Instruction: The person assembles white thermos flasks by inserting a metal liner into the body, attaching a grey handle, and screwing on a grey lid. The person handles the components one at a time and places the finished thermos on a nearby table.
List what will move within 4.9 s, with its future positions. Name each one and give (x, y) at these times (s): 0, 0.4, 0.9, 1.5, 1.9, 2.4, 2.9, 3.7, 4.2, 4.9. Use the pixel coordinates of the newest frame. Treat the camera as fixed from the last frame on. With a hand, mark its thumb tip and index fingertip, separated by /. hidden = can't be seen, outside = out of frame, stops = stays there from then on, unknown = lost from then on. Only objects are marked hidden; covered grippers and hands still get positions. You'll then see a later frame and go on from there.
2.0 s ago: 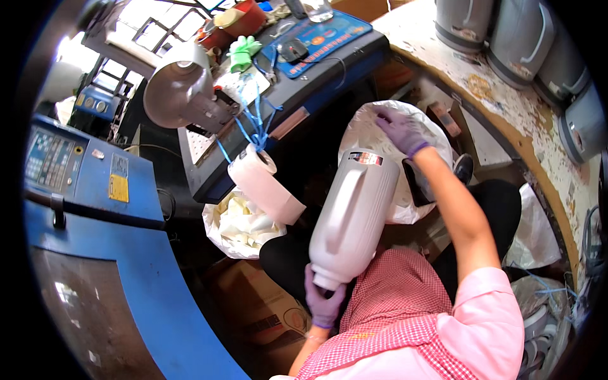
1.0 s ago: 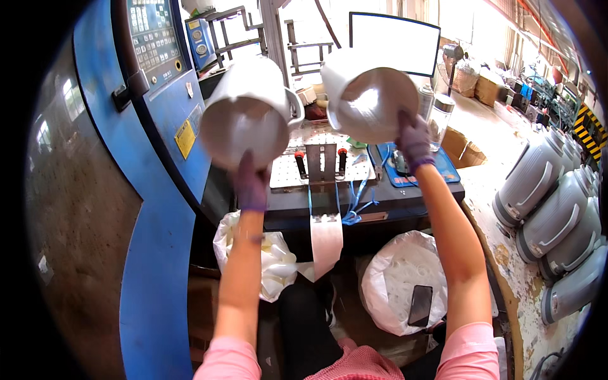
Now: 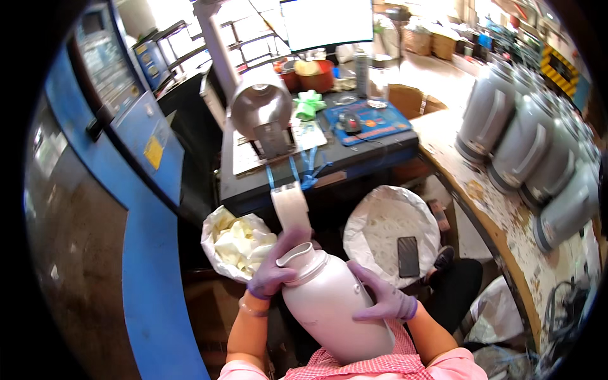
grey thermos body: (333, 306) (389, 302) (426, 310) (413, 326) (385, 312) (392, 318) (397, 348) (445, 299) (344, 206) (329, 249)
grey U-shaped carry handle: hidden (560, 289) (557, 290) (401, 313) (416, 248) (370, 251) (400, 275) (401, 312) (263, 262) (259, 286)
grey round screw-on base: hidden hidden hidden hidden hidden hidden hidden hidden outside (389, 344)
left hand: (294, 272)/(299, 232) (292, 279)/(295, 231) (361, 306)/(359, 262) (383, 344)/(382, 318) (348, 353)/(304, 300) (378, 376)/(353, 345) (383, 320)/(395, 314) (378, 332)/(363, 285) (288, 274)/(280, 257) (302, 274)/(284, 256)
right hand: (362, 311)/(358, 259) (545, 282)/(552, 276) (553, 313)/(554, 308) (420, 330)/(425, 282) (453, 255)/(431, 246) (398, 263)/(383, 253) (461, 283)/(435, 273) (402, 346)/(407, 317) (490, 377)/(514, 375) (385, 364)/(386, 340)

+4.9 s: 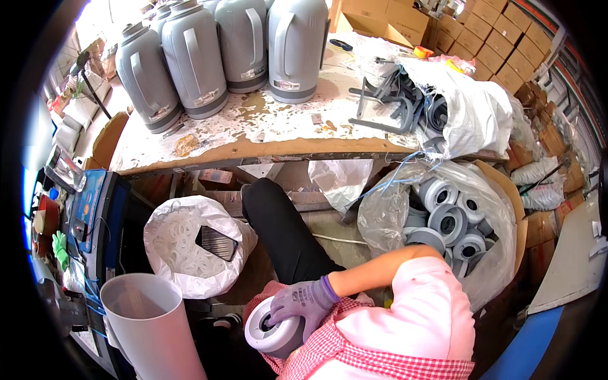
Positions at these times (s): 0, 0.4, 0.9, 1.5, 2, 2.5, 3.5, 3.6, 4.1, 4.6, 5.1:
grey thermos body: (154, 332) (210, 329) (195, 331) (156, 331) (196, 360) (315, 81) (351, 30) stops
grey U-shaped carry handle: outside outside outside outside hidden (276, 83) (372, 20) (372, 20) hidden hidden hidden
grey round screw-on base: (273, 328) (226, 239) (247, 236) (210, 227) (243, 291) (271, 157) (348, 56) (348, 56) hidden hidden hidden
left hand: (183, 354)/(164, 360) outside/(184, 376) (189, 375)/(187, 360) outside unknown
right hand: (300, 335)/(276, 319) (266, 280)/(245, 234) (268, 260)/(254, 238) (231, 235)/(216, 218) (261, 339)/(245, 322) (370, 117)/(346, 103) (340, 62)/(345, 54) (334, 89)/(336, 79) (383, 116)/(381, 111) (252, 219)/(239, 209) (229, 300)/(211, 298)

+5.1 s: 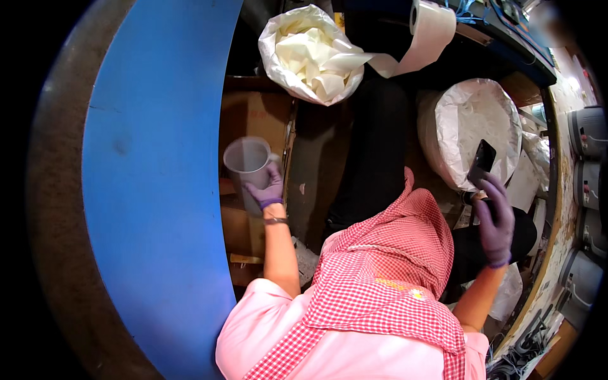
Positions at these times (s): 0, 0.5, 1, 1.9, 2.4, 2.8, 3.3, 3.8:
grey thermos body: (250, 169) (432, 165) (513, 246) (493, 150) (454, 131) (477, 139) (484, 155) (527, 132)
small white sealing ring: hidden hidden hidden hidden hidden (509, 140) (487, 182) (518, 149)
left hand: (242, 181)/(260, 166) (350, 79)/(387, 72) (529, 241)/(543, 200) (479, 179)/(477, 76) (452, 162)/(446, 96) (476, 163)/(486, 115) (491, 198)/(515, 158) (513, 172)/(526, 105)
right hand: (479, 203)/(482, 182) (472, 230)/(484, 205) (522, 254)/(545, 227) unknown

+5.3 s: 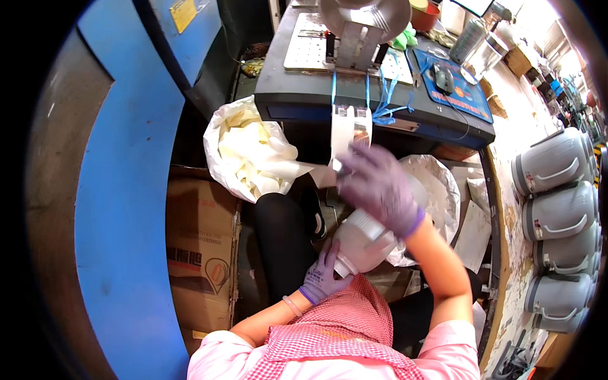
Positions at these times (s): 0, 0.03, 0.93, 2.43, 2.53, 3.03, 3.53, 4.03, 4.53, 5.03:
grey thermos body: (365, 15) (365, 15) (365, 15) outside outside (193, 107) (380, 215) (454, 336) (454, 329) (448, 326)
grey thermos body: (372, 233) (374, 235) (369, 225) (494, 54) (478, 24) (358, 5) stops
grey U-shaped carry handle: hidden hidden hidden hidden hidden hidden hidden (518, 353) (509, 339) (526, 330)
printed sticker label: (340, 166) (342, 192) (410, 187) hidden hidden hidden hidden hidden hidden hidden
left hand: (352, 277)/(336, 240) (352, 277)/(336, 240) (344, 276)/(329, 240) (319, 12)/(312, 20) outside/(304, 5) (232, 198)/(207, 181) (270, 307)/(286, 207) (362, 295)/(386, 190) (398, 302)/(423, 243) (399, 316)/(440, 281)
right hand: (352, 193)/(347, 184) (355, 215)/(349, 204) (422, 195)/(419, 199) (512, 112)/(500, 106) (502, 70)/(490, 72) (393, 17)/(402, 7) (423, 266)/(414, 176) (506, 323)/(518, 319) (494, 340)/(503, 335) (515, 328)/(531, 313)

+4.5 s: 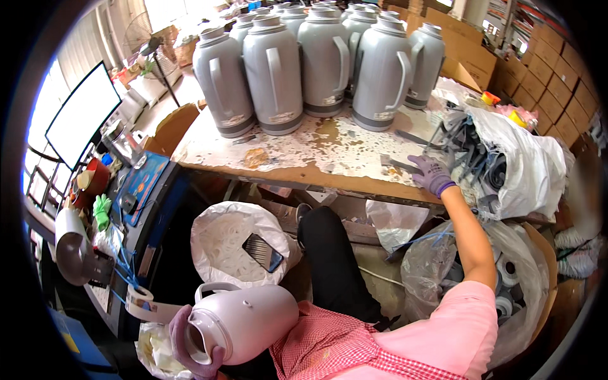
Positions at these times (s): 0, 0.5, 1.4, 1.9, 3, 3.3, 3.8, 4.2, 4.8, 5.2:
grey thermos body: (242, 325) (248, 323) (239, 347) (236, 351) (293, 347) (289, 351) (234, 319) (231, 303) (232, 292) (238, 289)
grey U-shaped carry handle: (416, 157) (366, 169) (171, 244) (209, 270) (234, 286) (225, 287) (216, 361) outside (200, 366) (196, 360)
grey round screw-on base: hidden hidden hidden hidden hidden hidden hidden hidden (473, 259) (469, 290)
left hand: (220, 346)/(182, 312) (259, 336)/(217, 308) (250, 371)/(202, 339) outside/(221, 372) (250, 344)/(258, 332) (240, 337)/(247, 330) (270, 348)/(221, 325) (208, 372)/(203, 358) (197, 346)/(181, 340) (202, 337)/(189, 332)
right hand: (414, 174)/(414, 159) (375, 173)/(366, 144) (251, 255)/(238, 244) (258, 253)/(244, 256) (277, 288)/(263, 297) (273, 288)/(259, 296) outside/(264, 371) (321, 223)/(311, 208) (452, 275)/(459, 272) (474, 278)/(477, 260)

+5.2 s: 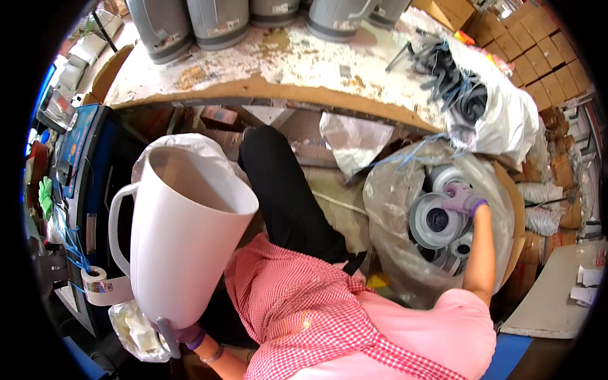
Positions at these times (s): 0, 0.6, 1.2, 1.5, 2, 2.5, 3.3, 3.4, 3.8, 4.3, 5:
grey thermos body: (185, 242) (176, 286) (214, 290) (144, 317) (190, 329) (132, 307) (184, 331) (185, 330) (200, 126) (401, 10) outside
grey U-shaped carry handle: (169, 339) outside (175, 355) outside (174, 332) (132, 365) (102, 370) (101, 368) (238, 210) hidden hidden
grey round screw-on base: (437, 219) (273, 192) (263, 214) (231, 173) (253, 289) (188, 194) (250, 241) (252, 240) (272, 244) (368, 55) (357, 22)
left hand: (166, 309)/(153, 308) (180, 353)/(165, 348) (172, 339)/(172, 318) (168, 363)/(146, 347) (170, 314)/(171, 298) (142, 357)/(130, 339) (146, 370)/(116, 348) (142, 371)/(112, 351) (229, 326)/(161, 296) (140, 330)/(113, 308) (151, 370)/(136, 354)
right hand: (442, 207)/(442, 188) (298, 203)/(281, 168) (273, 244)/(250, 217) (285, 231)/(229, 167) (296, 302)/(273, 310) (291, 273)/(198, 196) (259, 311)/(223, 290) (252, 309)/(225, 289) (357, 98)/(308, 100) (402, 33)/(410, 29) (359, 8)/(372, 0)

